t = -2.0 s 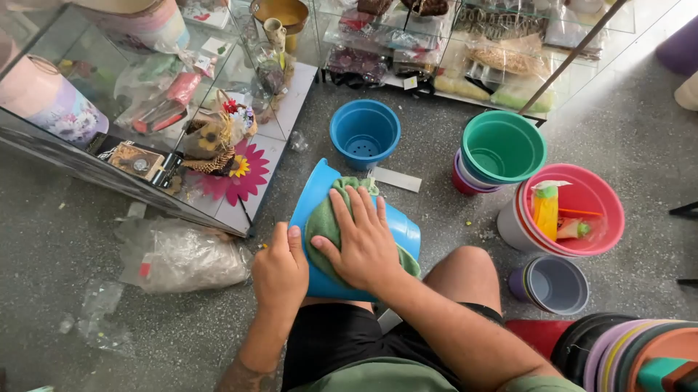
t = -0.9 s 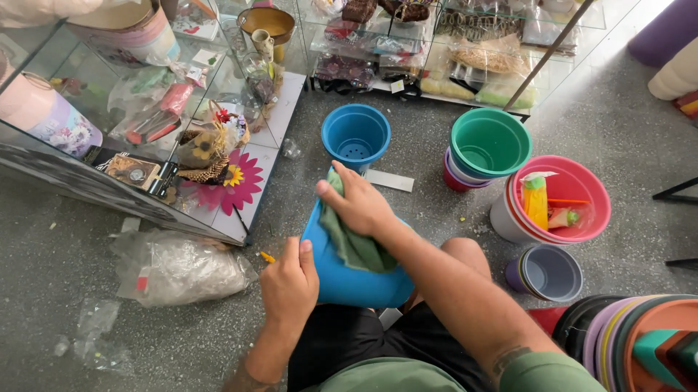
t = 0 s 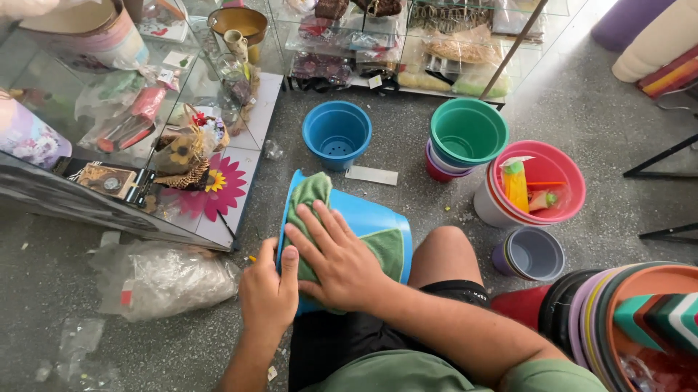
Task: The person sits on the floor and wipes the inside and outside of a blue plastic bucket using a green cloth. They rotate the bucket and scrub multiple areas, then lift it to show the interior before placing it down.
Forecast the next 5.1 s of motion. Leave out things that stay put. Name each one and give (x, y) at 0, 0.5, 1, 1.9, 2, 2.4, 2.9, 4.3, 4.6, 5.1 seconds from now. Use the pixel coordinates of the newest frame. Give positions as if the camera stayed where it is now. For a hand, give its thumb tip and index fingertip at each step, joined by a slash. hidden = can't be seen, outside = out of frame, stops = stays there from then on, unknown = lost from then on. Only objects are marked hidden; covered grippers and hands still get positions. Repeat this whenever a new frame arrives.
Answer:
large blue plastic bucket: (347, 242) (336, 254) (329, 256) (342, 243) (339, 246) (329, 248) (334, 253) (328, 225) (329, 231) (338, 242)
green cloth: (336, 231) (372, 256) (330, 259) (321, 238) (337, 244) (366, 234) (328, 245) (357, 239) (345, 237) (368, 234)
left hand: (292, 248)/(286, 245) (281, 287)/(283, 291) (280, 324)/(279, 317) (325, 277)/(301, 246) (318, 277)/(301, 259) (279, 255)/(276, 268) (301, 248)/(276, 229) (289, 217)/(287, 228) (286, 234)/(285, 249) (304, 263)/(293, 273)
right hand: (290, 287)/(287, 227) (352, 206)/(352, 186) (293, 210)/(305, 190) (289, 239)/(309, 181) (309, 200)/(317, 172) (334, 188)/(338, 196) (295, 236)/(297, 184) (342, 234)/(361, 196) (330, 208)/(337, 175) (357, 182)/(355, 158)

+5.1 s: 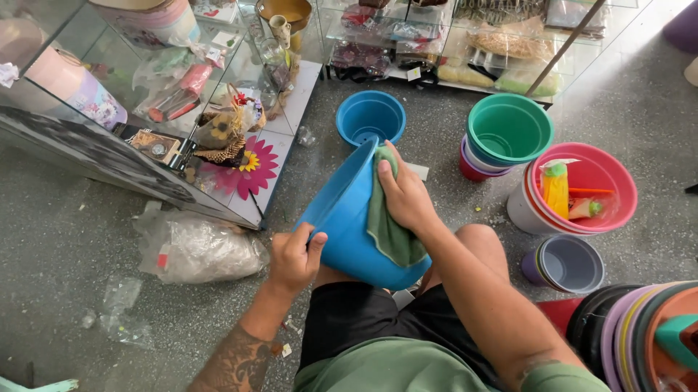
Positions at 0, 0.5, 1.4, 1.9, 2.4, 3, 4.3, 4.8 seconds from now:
large blue plastic bucket: (360, 220) (351, 214) (371, 213) (364, 218) (371, 228) (361, 231) (359, 227) (346, 213)
green cloth: (390, 216) (378, 211) (371, 209) (382, 218) (405, 240) (353, 222) (415, 239) (369, 239)
left hand: (325, 236)/(314, 246) (297, 265)/(297, 264) (308, 240)/(304, 254) (323, 224)/(316, 226) (333, 229)/(322, 235) (306, 232)/(304, 245) (296, 239)/(299, 244) (296, 213)/(292, 213)
right hand: (384, 162)/(385, 139) (370, 161)/(381, 127) (354, 166)/(369, 135) (373, 166)/(373, 171) (399, 190)/(402, 170) (320, 176)/(343, 133) (422, 188)/(400, 204) (360, 209)/(384, 173)

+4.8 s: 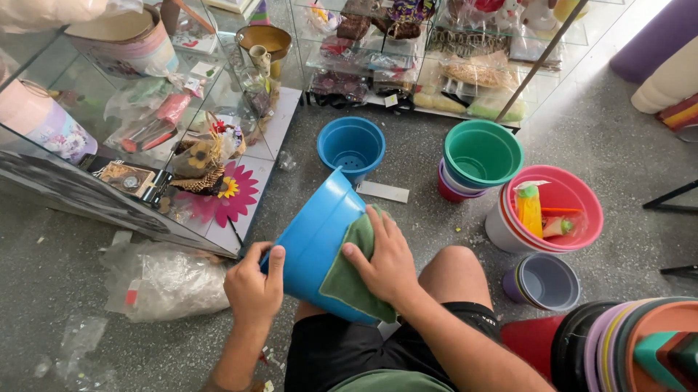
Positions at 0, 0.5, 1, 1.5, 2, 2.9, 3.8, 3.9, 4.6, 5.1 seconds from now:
large blue plastic bucket: (332, 248) (323, 261) (348, 273) (331, 263) (353, 268) (319, 270) (324, 261) (325, 261) (343, 277) (342, 241)
green cloth: (356, 274) (359, 289) (351, 259) (348, 253) (357, 257) (372, 300) (365, 290) (365, 291) (338, 268) (368, 251)
left hand: (280, 251)/(276, 250) (277, 246)/(263, 259) (333, 276)/(298, 257) (313, 306)/(295, 271) (321, 266)/(309, 251) (350, 269)/(314, 269) (339, 267)/(311, 262) (340, 267)/(310, 262) (310, 268)/(296, 246) (303, 272)/(295, 282)
right hand: (346, 245)/(368, 206) (359, 257)/(362, 224) (319, 264)/(338, 195) (342, 193)/(347, 156) (309, 250)/(320, 204) (362, 268)/(383, 225) (346, 267)/(366, 225) (347, 268)/(367, 225) (318, 254)/(327, 183) (359, 205)/(371, 162)

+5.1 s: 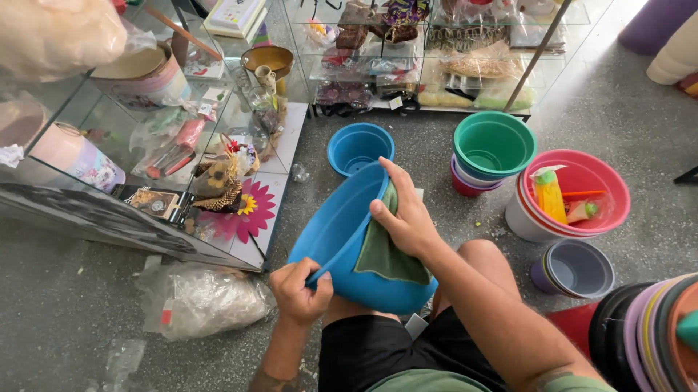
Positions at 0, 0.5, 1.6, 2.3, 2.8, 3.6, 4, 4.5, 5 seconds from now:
large blue plastic bucket: (360, 240) (347, 244) (353, 251) (353, 253) (351, 255) (347, 264) (358, 250) (358, 253) (352, 252)
green cloth: (386, 246) (371, 247) (358, 255) (392, 264) (364, 259) (373, 284) (372, 244) (391, 262) (397, 256)
left hand: (326, 272)/(319, 283) (315, 240)/(303, 228) (317, 252)/(305, 257) (362, 278)/(326, 272) (353, 296)/(318, 268) (310, 249)/(303, 256) (312, 258)/(313, 260) (317, 256)/(312, 267) (359, 270)/(342, 280)
right hand: (373, 202)/(380, 160) (324, 258)/(331, 207) (342, 206)/(344, 178) (383, 235)/(386, 198) (339, 222)/(347, 178) (355, 267)/(364, 219) (311, 259)/(329, 197) (370, 203)/(366, 192) (365, 283)/(374, 203)

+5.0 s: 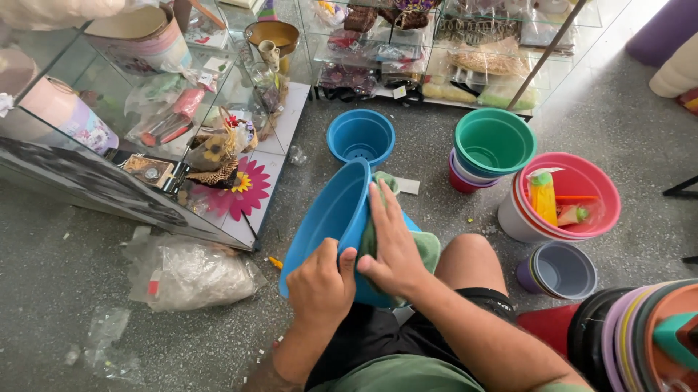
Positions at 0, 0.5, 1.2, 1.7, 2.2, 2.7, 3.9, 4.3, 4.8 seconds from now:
large blue plastic bucket: (347, 234) (353, 239) (352, 243) (362, 245) (329, 251) (339, 232) (351, 242) (353, 248) (358, 229)
green cloth: (393, 240) (360, 234) (397, 232) (406, 277) (362, 264) (377, 255) (357, 244) (379, 229) (370, 237)
left hand: (353, 251)/(335, 261) (319, 244)/(310, 252) (325, 245)/(319, 262) (316, 246)/(312, 271) (289, 225)/(286, 240) (315, 229)/(291, 235) (343, 268)/(304, 237) (350, 268)/(314, 252) (332, 235)/(314, 257)
right hand: (359, 264)/(374, 186) (310, 247)/(328, 166) (390, 174)/(368, 174) (418, 229)/(403, 200) (330, 305)/(342, 228) (357, 275)/(381, 218) (327, 209)/(346, 164) (366, 160)/(355, 163) (333, 216)/(344, 176)

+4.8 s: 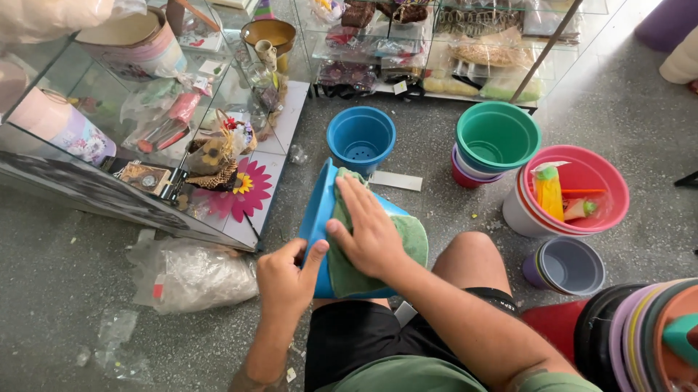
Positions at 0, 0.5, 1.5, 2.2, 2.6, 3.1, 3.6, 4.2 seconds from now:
large blue plastic bucket: (354, 234) (338, 244) (355, 252) (353, 246) (332, 253) (339, 234) (338, 237) (327, 252)
green cloth: (366, 242) (380, 265) (380, 236) (392, 265) (369, 267) (382, 244) (363, 236) (376, 278)
left hand: (328, 241)/(310, 264) (298, 236)/(299, 237) (349, 277)/(320, 253) (319, 256)/(314, 266) (286, 238)/(289, 254) (342, 259)/(315, 260) (332, 279)/(309, 271) (362, 275)/(336, 281)
right hand: (328, 222)/(338, 180) (377, 225)/(381, 202) (354, 171)/(345, 170) (380, 239)/(387, 201) (338, 290)/(347, 235) (349, 238)/(353, 195) (336, 160)/(326, 153) (364, 232)/(369, 187)

